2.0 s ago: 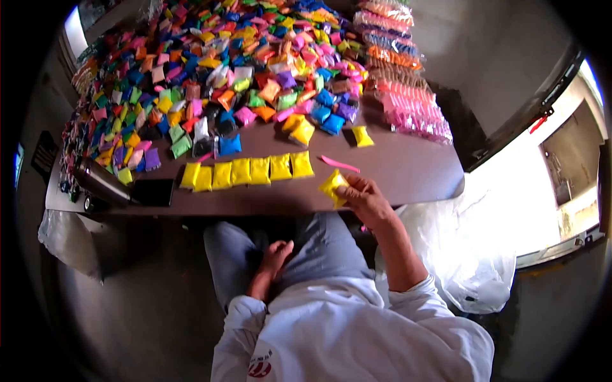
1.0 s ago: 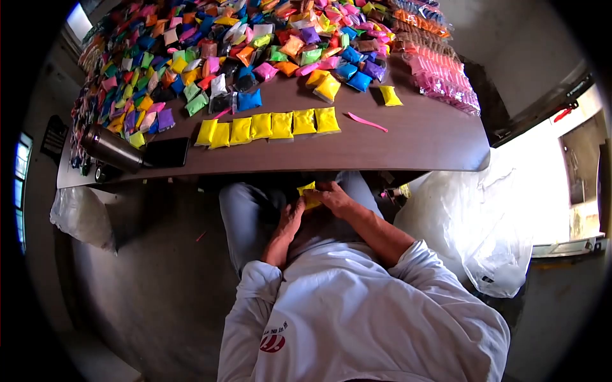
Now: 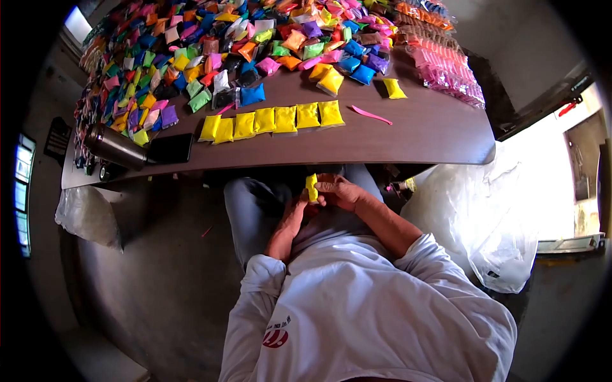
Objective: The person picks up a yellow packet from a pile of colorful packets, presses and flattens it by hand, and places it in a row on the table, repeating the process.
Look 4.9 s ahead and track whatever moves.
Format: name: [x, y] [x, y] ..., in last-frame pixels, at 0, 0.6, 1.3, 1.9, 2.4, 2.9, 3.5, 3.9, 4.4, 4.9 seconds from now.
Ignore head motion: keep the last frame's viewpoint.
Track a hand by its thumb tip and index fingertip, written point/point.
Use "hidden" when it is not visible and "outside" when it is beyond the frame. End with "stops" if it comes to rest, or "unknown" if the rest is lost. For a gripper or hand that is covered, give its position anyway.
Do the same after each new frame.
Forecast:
yellow packet: [312, 188] [313, 189] [313, 190] [311, 188] [317, 189] [312, 188] [315, 186] [318, 188] [316, 187] [378, 124]
left hand: [305, 189]/[318, 198] [302, 189]/[314, 196] [303, 190]/[311, 202] [302, 189]/[310, 202] [301, 188]/[312, 201] [302, 188]/[313, 197] [308, 192]/[313, 199] [311, 194]/[311, 199] [310, 196]/[301, 197] [314, 196]/[312, 208]
right hand: [319, 183]/[312, 184] [314, 184]/[315, 187] [316, 181]/[314, 189] [319, 179]/[313, 184] [317, 186]/[316, 188] [313, 190]/[313, 189] [315, 185]/[313, 186] [316, 181]/[314, 186] [316, 191]/[316, 188] [379, 126]/[382, 115]

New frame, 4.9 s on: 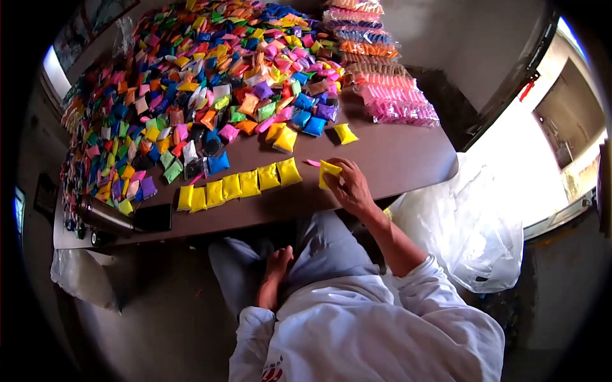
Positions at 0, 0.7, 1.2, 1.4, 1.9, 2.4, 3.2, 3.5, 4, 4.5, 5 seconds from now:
yellow packet: [329, 175] [408, 153] [318, 163] [309, 164] stops
yellow packet: [345, 134] [345, 134] [345, 134] [345, 134] [345, 134] [344, 132] [301, 249] [289, 237] stops
pink plastic sculpting tool: [316, 163] [399, 148] [406, 150] stops
right hand: [329, 177]/[331, 166] [405, 152]/[405, 146] [316, 163]/[318, 156] [308, 162]/[311, 149] [313, 164]/[314, 159] [341, 131]/[349, 123] [300, 249]/[298, 244] [286, 233]/[288, 228] [286, 237]/[287, 237] [285, 236]/[284, 234] [286, 242]/[290, 239]

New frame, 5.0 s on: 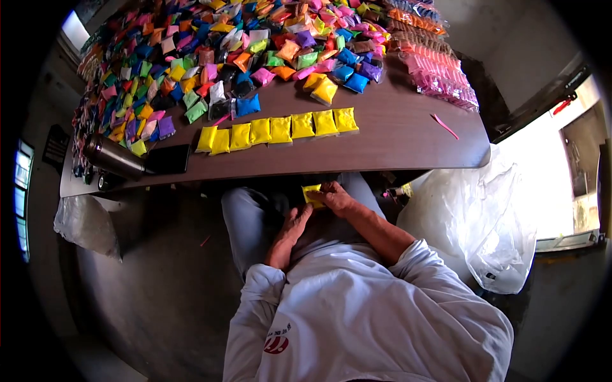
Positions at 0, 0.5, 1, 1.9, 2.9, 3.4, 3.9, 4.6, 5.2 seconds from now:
right hand: [310, 198]/[314, 196] [309, 198]/[311, 198] [313, 187]/[310, 191] [309, 194]/[307, 193] [316, 189]/[310, 189] [310, 189]/[311, 190] [308, 194]/[311, 194] [312, 189]/[311, 191] [314, 186]/[313, 185]

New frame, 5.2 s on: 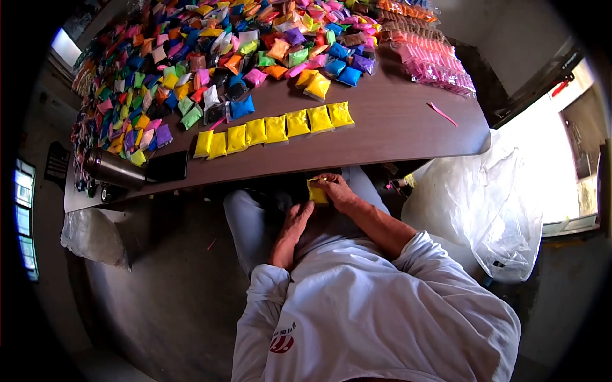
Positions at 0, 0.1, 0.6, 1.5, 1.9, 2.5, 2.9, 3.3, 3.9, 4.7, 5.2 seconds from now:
yellow packet: [318, 191] [316, 190] [314, 190] [312, 188] [313, 189] [311, 189] [312, 187] [311, 188] [311, 191] [306, 188] [352, 169]
left hand: [310, 202]/[312, 210] [310, 202]/[313, 209] [308, 202]/[311, 207] [309, 202]/[310, 206] [307, 200]/[311, 208] [308, 202]/[311, 208] [306, 201]/[311, 210] [307, 200]/[315, 204] [299, 197]/[309, 206] [304, 197]/[307, 202] [305, 199]/[312, 213]
right hand: [314, 183]/[313, 181] [314, 183]/[313, 184] [314, 184]/[314, 188] [312, 197]/[308, 193] [311, 185]/[315, 189] [313, 194]/[311, 191] [311, 197]/[314, 194] [316, 184]/[306, 191] [309, 192]/[310, 191] [307, 189]/[311, 194] [355, 170]/[355, 170]

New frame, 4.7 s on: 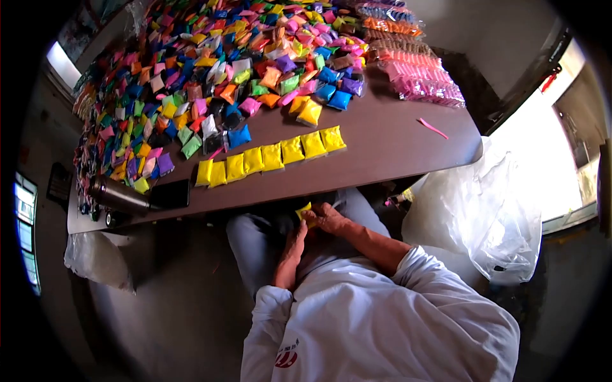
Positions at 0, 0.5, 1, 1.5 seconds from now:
yellow packet: [304, 212] [345, 192] [355, 135] [350, 136]
left hand: [302, 221]/[306, 225] [303, 222]/[312, 235] stops
right hand: [305, 213]/[309, 217] [348, 193]/[348, 193] [359, 134]/[362, 131] [357, 138]/[357, 135]

